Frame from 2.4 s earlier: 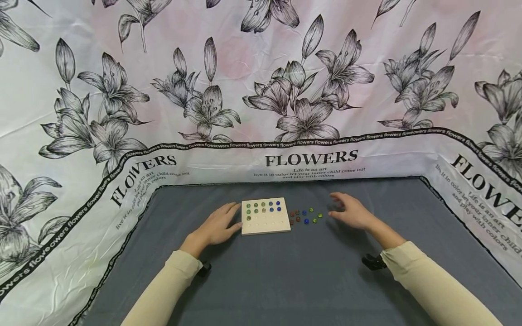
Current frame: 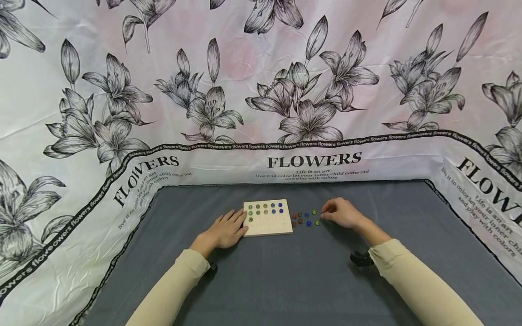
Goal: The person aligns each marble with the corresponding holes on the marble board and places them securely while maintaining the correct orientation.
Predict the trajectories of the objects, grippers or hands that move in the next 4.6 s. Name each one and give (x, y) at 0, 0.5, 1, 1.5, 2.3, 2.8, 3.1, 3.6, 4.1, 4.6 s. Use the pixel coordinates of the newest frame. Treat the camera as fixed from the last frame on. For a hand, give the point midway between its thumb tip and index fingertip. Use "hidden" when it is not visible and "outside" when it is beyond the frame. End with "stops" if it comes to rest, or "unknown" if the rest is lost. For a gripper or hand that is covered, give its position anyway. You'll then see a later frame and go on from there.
yellow-green glass marble: (321, 216) (309, 211) (292, 210) (278, 210) (262, 218) (254, 224) stops
right hand: (324, 214) (312, 210) (295, 209) (282, 210) (265, 219) (257, 224) stops

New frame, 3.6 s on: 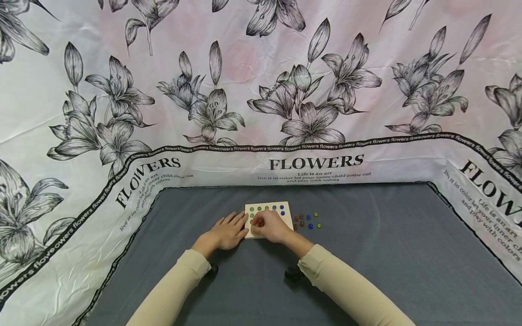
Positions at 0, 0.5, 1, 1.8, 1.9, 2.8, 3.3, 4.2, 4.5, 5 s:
right hand: (256, 226) (256, 227) (257, 226) (276, 226) (281, 227) (309, 222) (319, 221) (321, 223) stops

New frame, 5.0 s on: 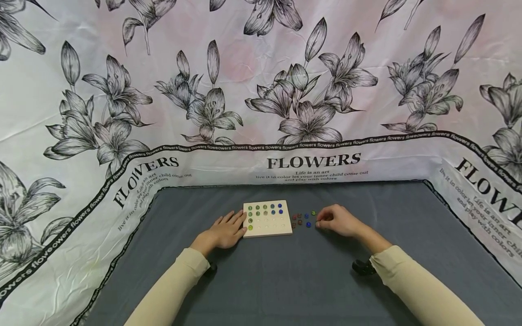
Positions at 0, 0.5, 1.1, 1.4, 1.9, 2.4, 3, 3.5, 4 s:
yellow-green glass marble: (317, 224) (313, 219) (303, 217) (296, 216) (289, 215) (281, 213) (270, 215) (264, 219) (261, 220)
right hand: (319, 222) (316, 218) (305, 216) (298, 215) (291, 214) (283, 212) (273, 214) (267, 218) (264, 218)

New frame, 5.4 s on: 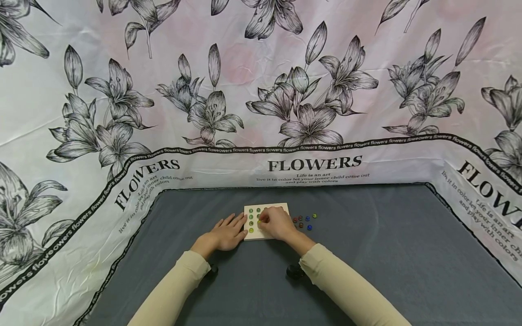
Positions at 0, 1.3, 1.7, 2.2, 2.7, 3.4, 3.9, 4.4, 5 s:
right hand: (263, 221) (279, 227) (292, 225) (311, 223) (322, 215) (317, 210) (315, 213) stops

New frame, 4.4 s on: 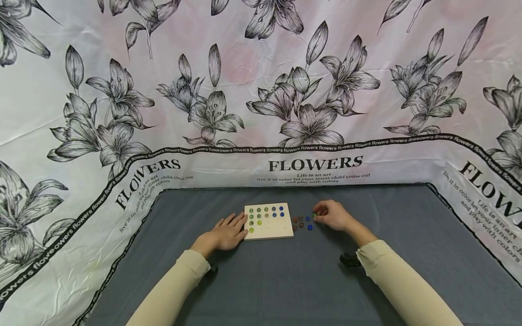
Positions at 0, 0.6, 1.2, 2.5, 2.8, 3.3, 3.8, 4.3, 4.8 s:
yellow-green glass marble: (315, 216) (314, 217) (310, 217) (290, 219) (286, 220) (277, 220) (267, 224) (262, 227) (261, 228)
right hand: (317, 215) (317, 216) (313, 216) (293, 219) (288, 220) (280, 221) (271, 224) (266, 227) (265, 228)

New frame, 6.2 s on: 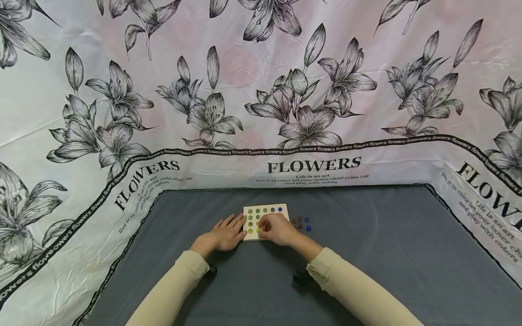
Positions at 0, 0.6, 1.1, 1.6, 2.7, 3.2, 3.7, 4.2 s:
right hand: (263, 230) (273, 232) (285, 232) (306, 226) (316, 215) (311, 217) stops

